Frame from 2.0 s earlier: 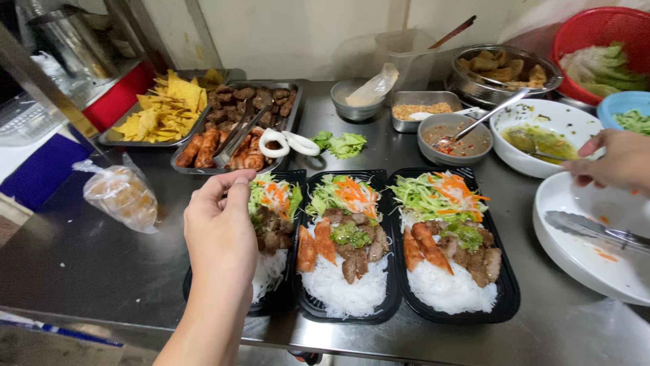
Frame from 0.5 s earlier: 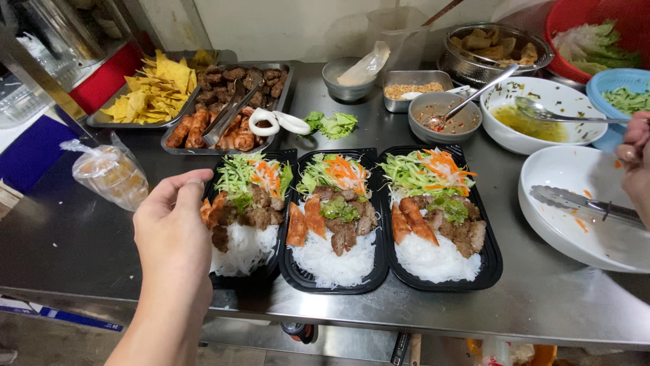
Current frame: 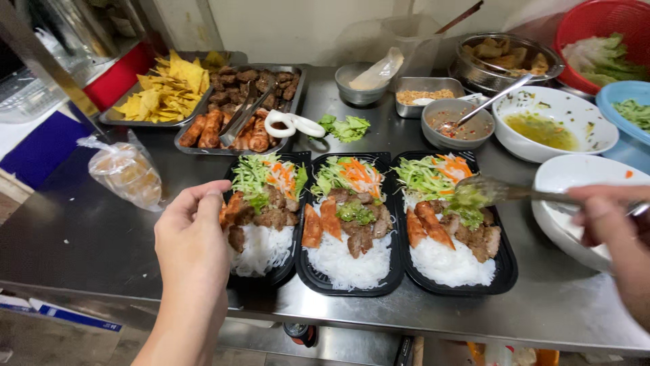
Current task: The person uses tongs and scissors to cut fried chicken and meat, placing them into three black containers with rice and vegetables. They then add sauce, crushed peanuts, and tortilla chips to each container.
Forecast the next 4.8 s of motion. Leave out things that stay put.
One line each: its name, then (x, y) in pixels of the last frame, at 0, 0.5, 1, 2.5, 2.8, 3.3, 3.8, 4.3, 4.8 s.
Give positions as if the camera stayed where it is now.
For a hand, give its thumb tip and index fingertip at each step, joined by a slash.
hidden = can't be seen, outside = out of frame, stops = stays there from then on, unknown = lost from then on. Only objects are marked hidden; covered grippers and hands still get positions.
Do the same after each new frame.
metal spoon: (523, 193) (506, 209) (564, 137) hidden hidden hidden hidden hidden hidden
white plastic soup spoon: (435, 101) (435, 101) (435, 101) (447, 76) (432, 93) (430, 70) (277, 164) (323, 106) (453, 85)
left hand: (213, 190)/(230, 187) (237, 180)/(251, 177) (241, 175)/(255, 172) (164, 215)/(176, 211) (171, 212)/(183, 209) (172, 224)/(177, 220) (198, 234)/(195, 239) (199, 230)/(203, 234) (193, 239)/(195, 243)
right hand: (598, 195)/(579, 190) (559, 247)/(543, 226) outside/(643, 145) (447, 44)/(448, 55) (451, 59)/(451, 65) (458, 56)/(456, 60) (301, 142)/(304, 144) (383, 95)/(379, 100) (474, 71)/(479, 75)

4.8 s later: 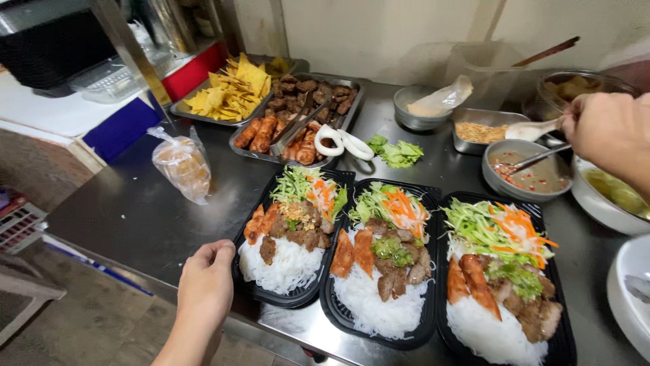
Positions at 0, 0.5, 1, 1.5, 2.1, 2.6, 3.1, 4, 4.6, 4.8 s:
white plastic soup spoon: (532, 129) (505, 131) (478, 157) (424, 245) (540, 116) (498, 134) (536, 122) (600, 253) (497, 139) (497, 139)
left hand: (226, 245)/(228, 247) (215, 249)/(217, 253) (230, 242)/(227, 243) (234, 240)/(231, 239) (225, 240)/(220, 237) (211, 245)/(207, 244) (220, 228)/(212, 226) (248, 212)/(242, 208) (217, 235)/(212, 231) (202, 238)/(199, 233)
right hand: (562, 115)/(567, 120) (522, 127)/(540, 130) (543, 147)/(535, 151) (482, 234)/(486, 228) (580, 106)/(582, 114) (519, 127)/(528, 127) (573, 114)/(575, 120) outside (515, 112)/(537, 100) (498, 99)/(517, 73)

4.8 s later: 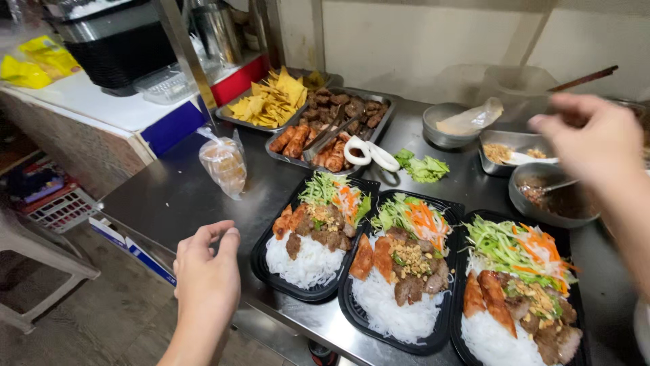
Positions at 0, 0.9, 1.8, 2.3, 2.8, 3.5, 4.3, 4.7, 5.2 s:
metal tongs: (330, 132) (330, 132) (312, 125) (281, 141) (292, 154) (259, 124) (266, 128) (275, 124) (305, 122)
white-handled scissors: (364, 150) (364, 150) (383, 159) (370, 149) (369, 156) (401, 152) (402, 152) (368, 152) (368, 152)
fried spring roll: hidden hidden (345, 146) (327, 134) (337, 137) (302, 97) hidden hidden hidden
left hand: (235, 233)/(232, 229) (251, 212)/(250, 209) (306, 142)/(299, 140) (281, 160)/(269, 173) (297, 166)/(293, 174) (239, 159)/(245, 149) (279, 137)/(276, 154) (295, 134)/(297, 151) (312, 139)/(303, 131)
right hand: (532, 124)/(554, 99) (407, 163)/(411, 148) (394, 169)/(402, 153) (356, 181)/(393, 155) (357, 182)/(394, 168) (385, 176)/(428, 159) (414, 160)/(416, 148) (379, 114)/(386, 105) (328, 177)/(354, 175)

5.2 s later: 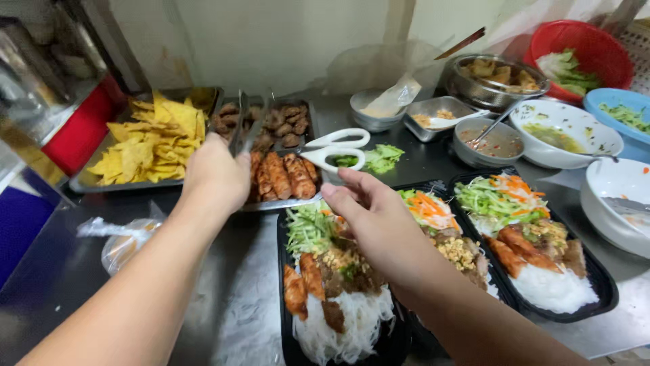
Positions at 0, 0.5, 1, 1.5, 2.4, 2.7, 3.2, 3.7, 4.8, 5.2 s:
metal tongs: (247, 137) (251, 167) stops
yellow triangular chip: hidden hidden hidden (127, 76) (358, 319) (350, 321) (358, 320) (340, 332) (359, 327) (355, 329)
yellow triangular chip: hidden hidden hidden (101, 81) (291, 246) (330, 278) (341, 292) (327, 295) (342, 308) (334, 303)
left hand: (249, 157)/(229, 152) (211, 132)/(184, 116) (155, 136)/(165, 121) (117, 87)/(116, 84) (307, 252)/(299, 232) (336, 285)/(328, 274) (341, 305)/(323, 286) (325, 291)/(314, 275) (342, 312)/(340, 286) (336, 316)/(327, 290)
right hand: (328, 187)/(334, 176) (325, 169)/(331, 148) (289, 165)/(292, 146) (288, 139)/(286, 131) (369, 288)/(370, 277) (365, 295)/(369, 271) (376, 301)/(373, 274) (350, 315)/(358, 295) (364, 344)/(379, 300) (357, 309)/(367, 290)

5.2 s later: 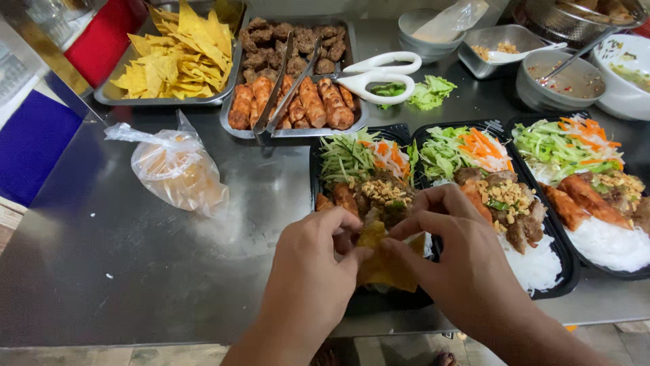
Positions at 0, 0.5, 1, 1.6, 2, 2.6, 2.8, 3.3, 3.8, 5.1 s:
yellow triangular chip: (372, 240) (388, 246) (381, 237) (387, 238) (387, 250) stops
pair of yellow triangular chips: hidden hidden hidden hidden hidden hidden hidden (172, 26) (405, 71) (508, 263)
left hand: (365, 256)/(357, 229) (377, 266)/(338, 233) (367, 253)/(347, 237) (366, 246)/(343, 228) (221, 51)/(188, 49) (209, 43)/(156, 40) (214, 70)/(160, 49) (164, 14)/(152, 11) (378, 57)/(376, 54) (482, 280)/(473, 268)
right hand: (389, 251)/(400, 234) (412, 250)/(417, 237) (401, 237)/(412, 229) (405, 241)/(424, 228) (378, 147)/(394, 121) (355, 109)/(366, 92) (360, 112)/(371, 97) (373, 102)/(381, 100) (435, 93)/(431, 87) (536, 229)/(544, 225)

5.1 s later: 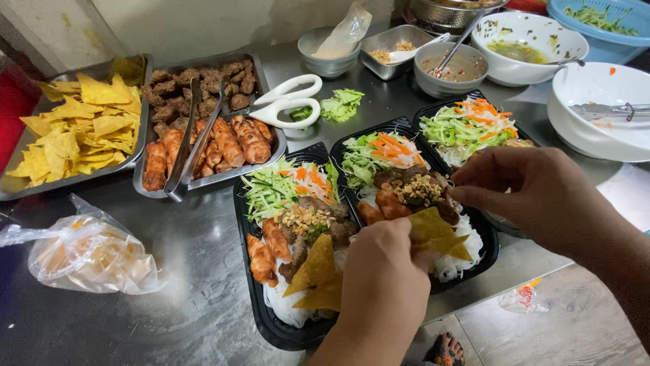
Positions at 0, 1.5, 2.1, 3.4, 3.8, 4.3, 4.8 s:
yellow triangular chip: hidden hidden hidden hidden (55, 42) (238, 82) (347, 75)
left hand: (420, 255)/(411, 247) (421, 260)/(428, 239) (251, 106)/(239, 91) (92, 105)/(96, 98) (68, 32)/(86, 51) (145, 80)/(141, 68) (111, 87)/(115, 76)
right hand: (454, 196)/(461, 190) (463, 234)/(477, 232) (421, 195)/(438, 174) (179, 130)/(189, 125) (179, 89)/(189, 95) (237, 89)/(251, 91) (356, 75)/(370, 63)

